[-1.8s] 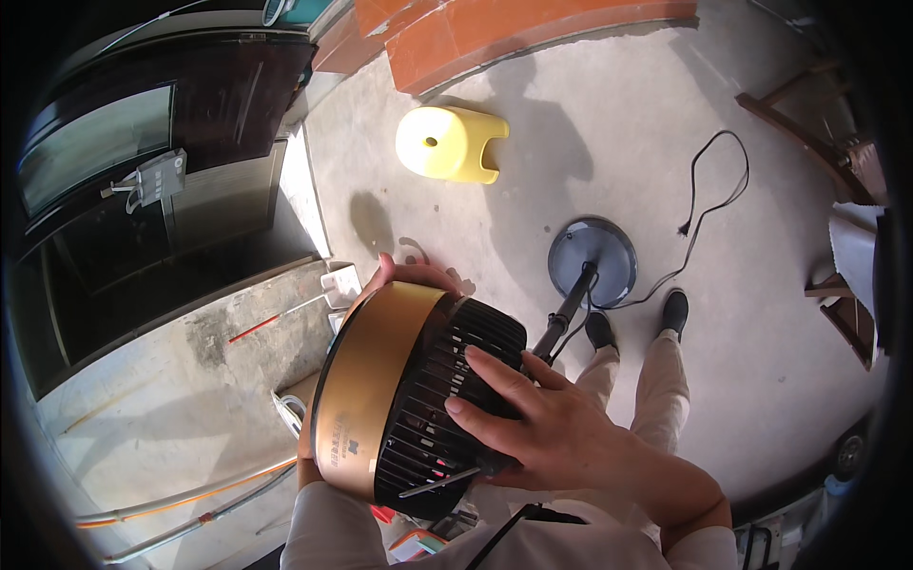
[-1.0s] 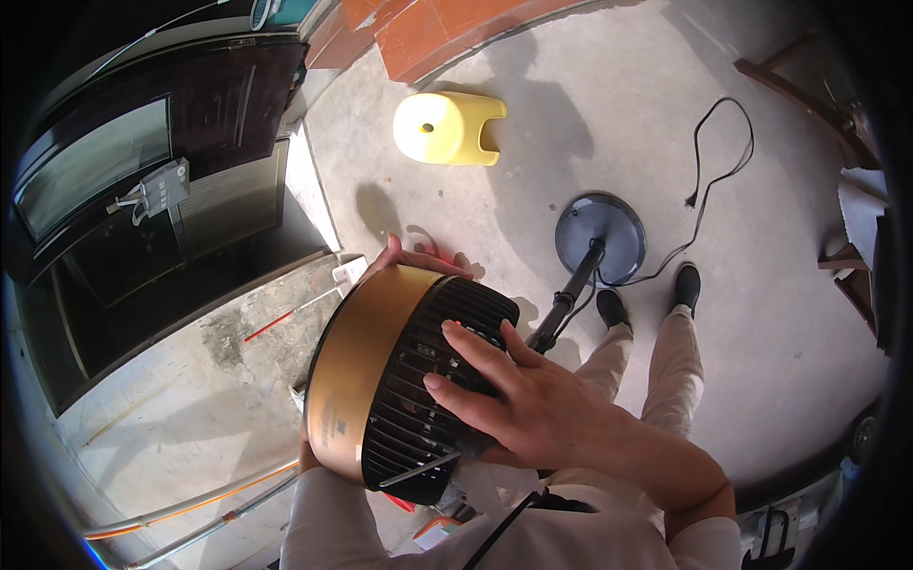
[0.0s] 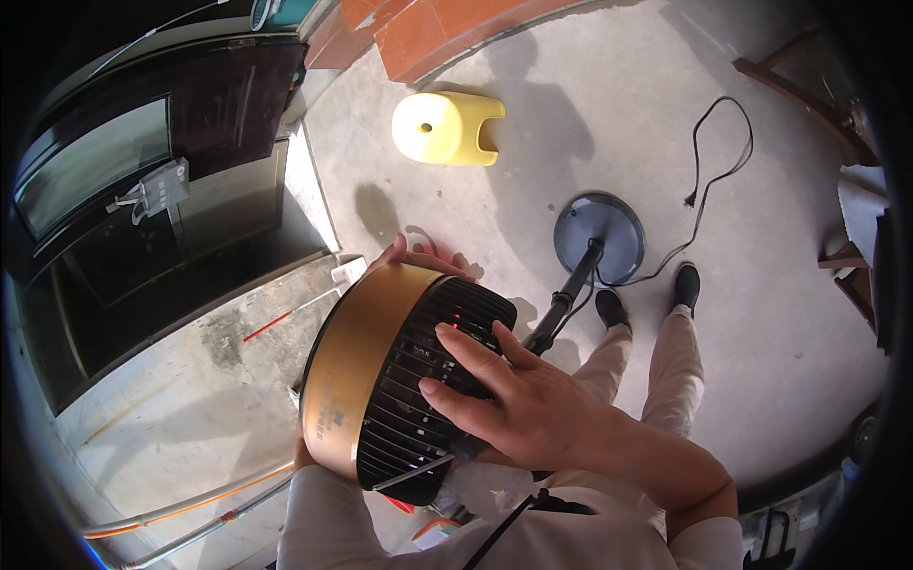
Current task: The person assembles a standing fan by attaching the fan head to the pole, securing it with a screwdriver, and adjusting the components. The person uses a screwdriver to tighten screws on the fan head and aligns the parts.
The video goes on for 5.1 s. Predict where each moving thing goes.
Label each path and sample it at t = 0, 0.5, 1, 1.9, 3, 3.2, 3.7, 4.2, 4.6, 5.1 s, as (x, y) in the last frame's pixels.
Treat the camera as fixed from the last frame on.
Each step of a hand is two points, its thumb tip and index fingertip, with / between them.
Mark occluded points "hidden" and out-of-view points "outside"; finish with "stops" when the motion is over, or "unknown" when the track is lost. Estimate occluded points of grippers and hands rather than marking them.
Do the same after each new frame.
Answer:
black and gold standing fan: (407, 379) (408, 374) (414, 376) (485, 362) (502, 281) (512, 275) (513, 242) (472, 261) (433, 401) (433, 397)
black-handled screwdriver: (454, 456) (456, 448) (499, 357) (467, 238) hidden hidden hidden hidden (395, 461) (395, 445)
left hand: (403, 236)/(456, 268) (419, 226)/(468, 265) (433, 224)/(471, 253) (419, 361)/(444, 316) (417, 375)/(420, 315) (422, 371)/(425, 312) (473, 341)/(472, 304) (470, 347)/(463, 312) (472, 352)/(473, 317) (466, 393)/(470, 324)
right hand: (463, 450)/(429, 386) (465, 448)/(432, 377) (479, 345)/(425, 306) (451, 273)/(450, 221) (541, 44)/(549, 71) (570, 30)/(571, 56) (556, 40)/(554, 27) (321, 30)/outside (424, 469)/(354, 413) (402, 433)/(358, 405)

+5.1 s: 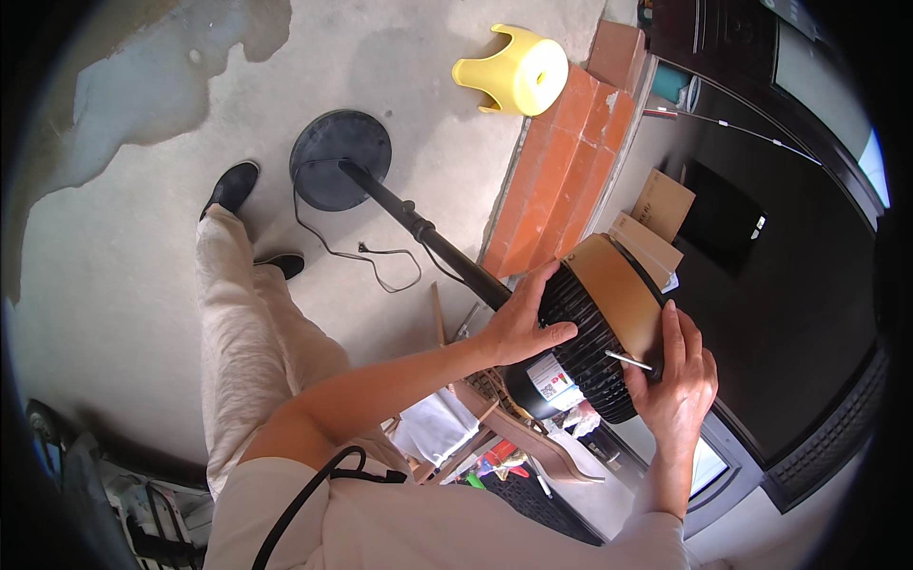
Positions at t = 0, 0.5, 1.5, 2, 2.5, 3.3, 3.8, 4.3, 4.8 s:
black and gold standing fan: (602, 325) (598, 324) (600, 323) (610, 334) (598, 335) (630, 355) (636, 344) stops
black-handled screwdriver: (642, 366) (644, 373) (638, 385) (659, 411) (614, 394) (609, 351) (626, 336) (642, 338) (646, 348)
left hand: (574, 331)/(555, 262) (575, 353)/(560, 263) (575, 342)/(558, 243) (556, 325)/(545, 238) (575, 325)/(554, 216) (607, 392)/(701, 325) (655, 369)/(712, 310) (676, 370)/(726, 302) (681, 376)/(730, 307)
right hand: (634, 358)/(677, 305) (634, 356)/(679, 309) (623, 367)/(674, 313) (625, 401)/(695, 344) (606, 398)/(628, 358) (615, 351)/(626, 331) (624, 346)/(629, 324) (634, 349)/(636, 324) (638, 355)/(626, 338)

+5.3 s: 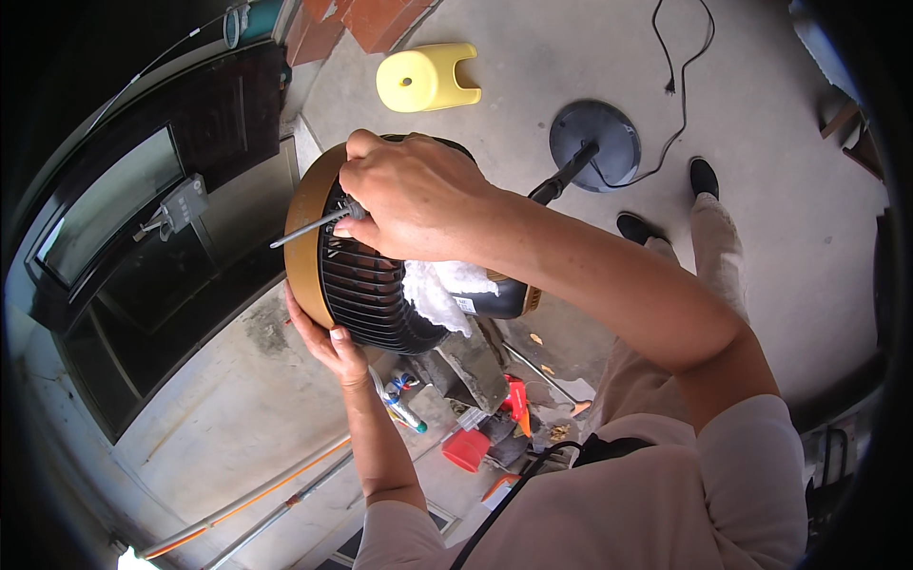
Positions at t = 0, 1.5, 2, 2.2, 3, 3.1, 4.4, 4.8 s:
black-handled screwdriver: (335, 217) (338, 224) (337, 226) (336, 225) (339, 232) (340, 227) (405, 229) (372, 235)
left hand: (337, 328)/(286, 283) (350, 339)/(289, 295) (343, 333)/(277, 292) (341, 333)/(280, 289) (274, 311)/(269, 250) (282, 291)/(285, 241) (286, 288)/(300, 238) (277, 288)/(295, 237)
right hand: (352, 229)/(378, 191) (355, 228)/(379, 193) (356, 233)/(379, 197) (354, 233)/(378, 196) (356, 239)/(377, 202) (355, 235)/(378, 199) (458, 254)/(446, 231) (422, 256)/(418, 245)

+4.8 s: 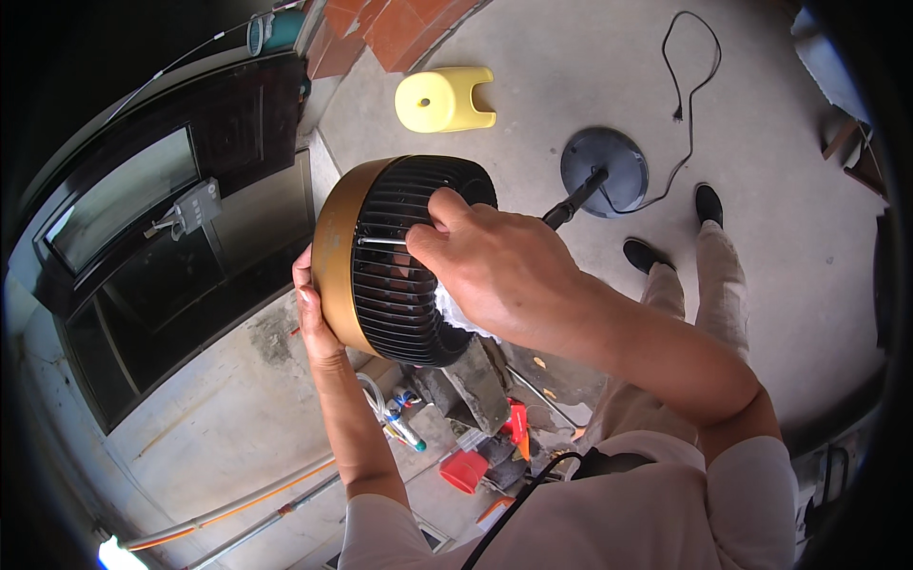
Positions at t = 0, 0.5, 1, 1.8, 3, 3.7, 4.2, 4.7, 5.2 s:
black and gold standing fan: (394, 262) (384, 262) (381, 261) (374, 257) (375, 257) (363, 251) (371, 254) (392, 263) (399, 260)
black-handled screwdriver: (399, 242) (388, 243) (389, 243) (380, 244) (378, 246) (370, 248) (375, 244) (402, 243) (406, 250)
left hand: (298, 290)/(317, 243) (292, 287)/(315, 233) (287, 286)/(313, 237) (293, 285)/(313, 231) (349, 287)/(304, 236) (335, 288)/(298, 242) (349, 288)/(307, 240) (357, 287)/(313, 242) (357, 286)/(321, 237)
right hand: (445, 264)/(442, 253) (442, 267)/(440, 259) (439, 273)/(442, 258) (431, 290)/(437, 275) (428, 286)/(437, 276) (411, 287)/(425, 277) (418, 286)/(430, 274) (426, 247)/(427, 223) (458, 273)/(443, 253)

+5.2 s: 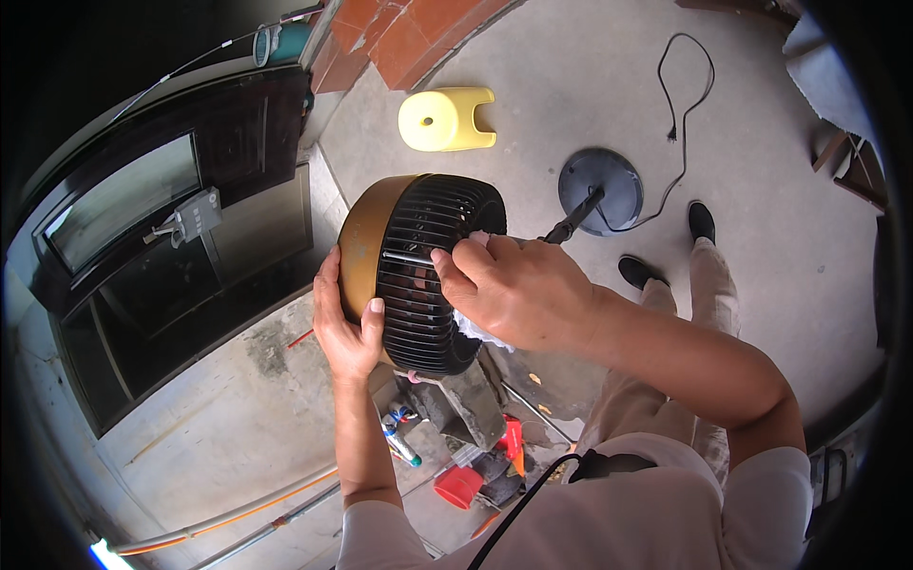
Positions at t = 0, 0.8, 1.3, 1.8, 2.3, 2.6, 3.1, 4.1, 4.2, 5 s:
black and gold standing fan: (414, 274) (415, 276) (419, 278) (415, 276) (410, 270) (405, 256) (410, 252) (408, 252) (407, 254) (409, 270)
black-handled screwdriver: (427, 264) (431, 266) (444, 261) (481, 271) (459, 215) (454, 233) (453, 274) (430, 268) (429, 269) (471, 224)
left hand: (374, 297)/(338, 249) (384, 299)/(341, 253) (388, 301)/(345, 258) (386, 307)/(340, 263) (318, 236)/(355, 205) (344, 188)/(410, 169) (338, 186)/(419, 206) (357, 187)/(411, 211) (363, 191)/(410, 212) (388, 172)/(437, 190)
right hand: (474, 285)/(461, 266) (478, 287)/(465, 270) (488, 285)/(487, 274) (515, 276)/(517, 256) (457, 237)/(448, 207) (450, 250)/(442, 216) (458, 281)/(439, 229) (446, 278)/(433, 233) (445, 280)/(432, 234) (456, 243)/(450, 218)

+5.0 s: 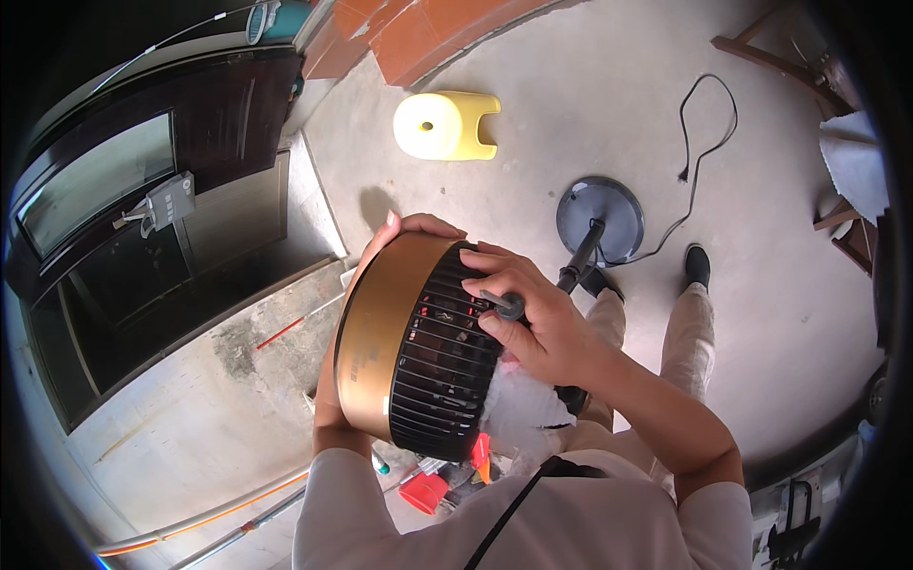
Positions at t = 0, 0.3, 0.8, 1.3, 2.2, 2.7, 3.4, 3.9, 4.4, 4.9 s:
black and gold standing fan: (419, 345) (427, 337) (430, 353) (438, 344) (437, 346) (439, 347) (437, 347) (440, 347) (462, 325) (487, 300)
black-handled screwdriver: (504, 304) (520, 262) (508, 336) (488, 343) (490, 344) (493, 353) (493, 352) (557, 320) (561, 397) (618, 321)
left hand: (394, 210)/(453, 238) (375, 225)/(428, 220) (389, 390)/(339, 304) (413, 371)/(345, 314) (417, 373)/(348, 317) (417, 375)/(348, 320) (416, 372)/(348, 322) (411, 367)/(345, 306) (418, 389)/(398, 342) (485, 363)/(413, 332)
right hand: (482, 324)/(479, 293) (497, 285)/(487, 250) (541, 354)/(534, 321) (526, 362)/(506, 328) (535, 365)/(512, 332) (512, 370)/(518, 347) (508, 367)/(513, 352) (574, 344)/(584, 318) (551, 408)/(541, 362) (596, 328)/(605, 285)

